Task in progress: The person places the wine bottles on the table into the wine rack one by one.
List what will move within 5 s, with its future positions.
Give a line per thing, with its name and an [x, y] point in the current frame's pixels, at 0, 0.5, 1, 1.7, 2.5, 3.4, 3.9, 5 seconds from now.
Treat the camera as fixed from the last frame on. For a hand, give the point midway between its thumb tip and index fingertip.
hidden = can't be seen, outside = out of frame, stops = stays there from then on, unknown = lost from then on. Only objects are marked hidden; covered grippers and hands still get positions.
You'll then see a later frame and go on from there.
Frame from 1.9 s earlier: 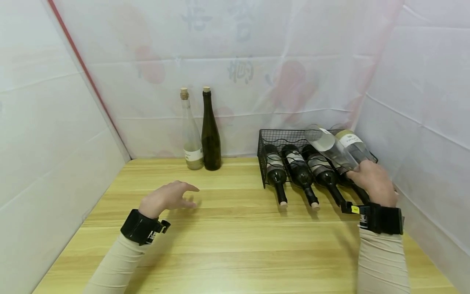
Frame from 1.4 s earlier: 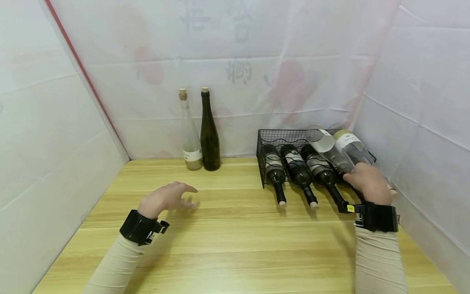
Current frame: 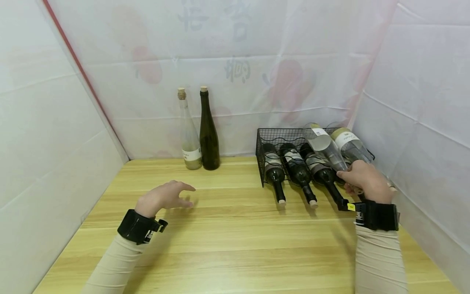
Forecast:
right hand: [347, 183] [348, 183] [348, 182] [352, 182] [349, 186] [349, 184] [344, 164] [266, 196]

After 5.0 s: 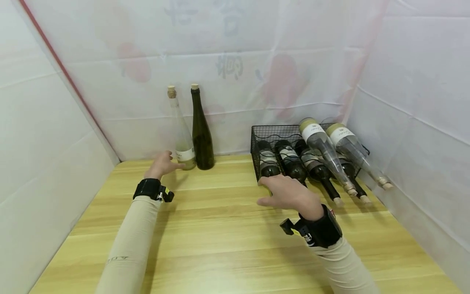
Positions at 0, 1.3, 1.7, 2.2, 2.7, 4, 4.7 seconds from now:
clear wine bottle with white label: [181, 136] [173, 141] [177, 146] [196, 164] [200, 175] [209, 192] [212, 195]
left hand: [178, 160] [181, 167] [177, 176] [176, 178] [175, 186] [179, 192] [182, 194]
right hand: [261, 196] [262, 197] [262, 197] [259, 198] [255, 199] [249, 206] [249, 212]

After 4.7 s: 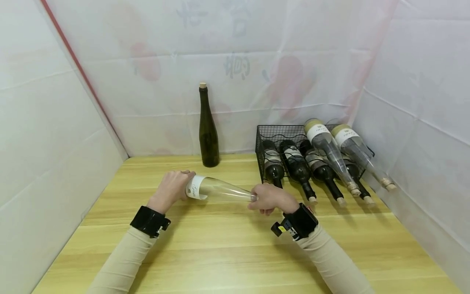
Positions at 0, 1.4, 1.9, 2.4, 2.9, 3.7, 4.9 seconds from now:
clear wine bottle with white label: [218, 190] [227, 182] [231, 170] [246, 156] [265, 148] [290, 140] [309, 148]
right hand: [253, 208] [265, 195] [272, 189] [288, 181] [305, 174] [325, 170] [327, 173]

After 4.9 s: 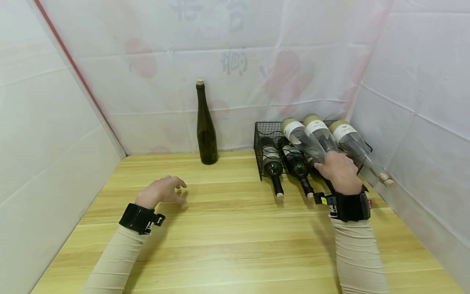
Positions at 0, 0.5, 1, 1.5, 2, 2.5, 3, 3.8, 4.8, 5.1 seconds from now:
right hand: [325, 169] [320, 175] [318, 177] [315, 182] [317, 182] [318, 181] [320, 180] [319, 181] [321, 176] [323, 178]

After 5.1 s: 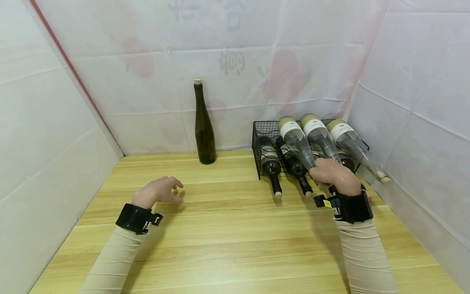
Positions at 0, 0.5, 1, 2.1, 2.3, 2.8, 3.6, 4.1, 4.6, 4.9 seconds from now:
dark green wine bottle: [204, 129] [204, 129] [204, 129] [204, 129] [204, 129] [204, 128] [201, 135] [205, 144] [208, 155] [209, 163]
left hand: [184, 198] [184, 198] [183, 197] [197, 159] [199, 157] [207, 151] [206, 158] [203, 167] [200, 178] [196, 180]
right hand: [321, 176] [317, 177] [313, 163] [262, 193] stops

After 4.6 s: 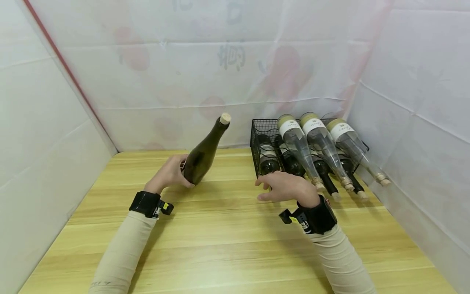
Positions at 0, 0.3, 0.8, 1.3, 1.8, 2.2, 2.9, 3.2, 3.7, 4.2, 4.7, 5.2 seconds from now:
dark green wine bottle: [205, 154] [205, 162] [210, 173] [214, 178] [215, 182] [214, 183] [212, 178] [216, 172] [223, 162] [241, 146] [264, 136] [278, 135]
left hand: [196, 177] [192, 179] [188, 172] [185, 172] [184, 173] [183, 172] [177, 174] [173, 182] [177, 188] stops
right hand: [259, 195] [259, 193] [259, 193] [257, 197] [248, 200] [243, 204] [247, 196] [250, 192] [258, 186] [275, 174] [294, 168] [306, 167]

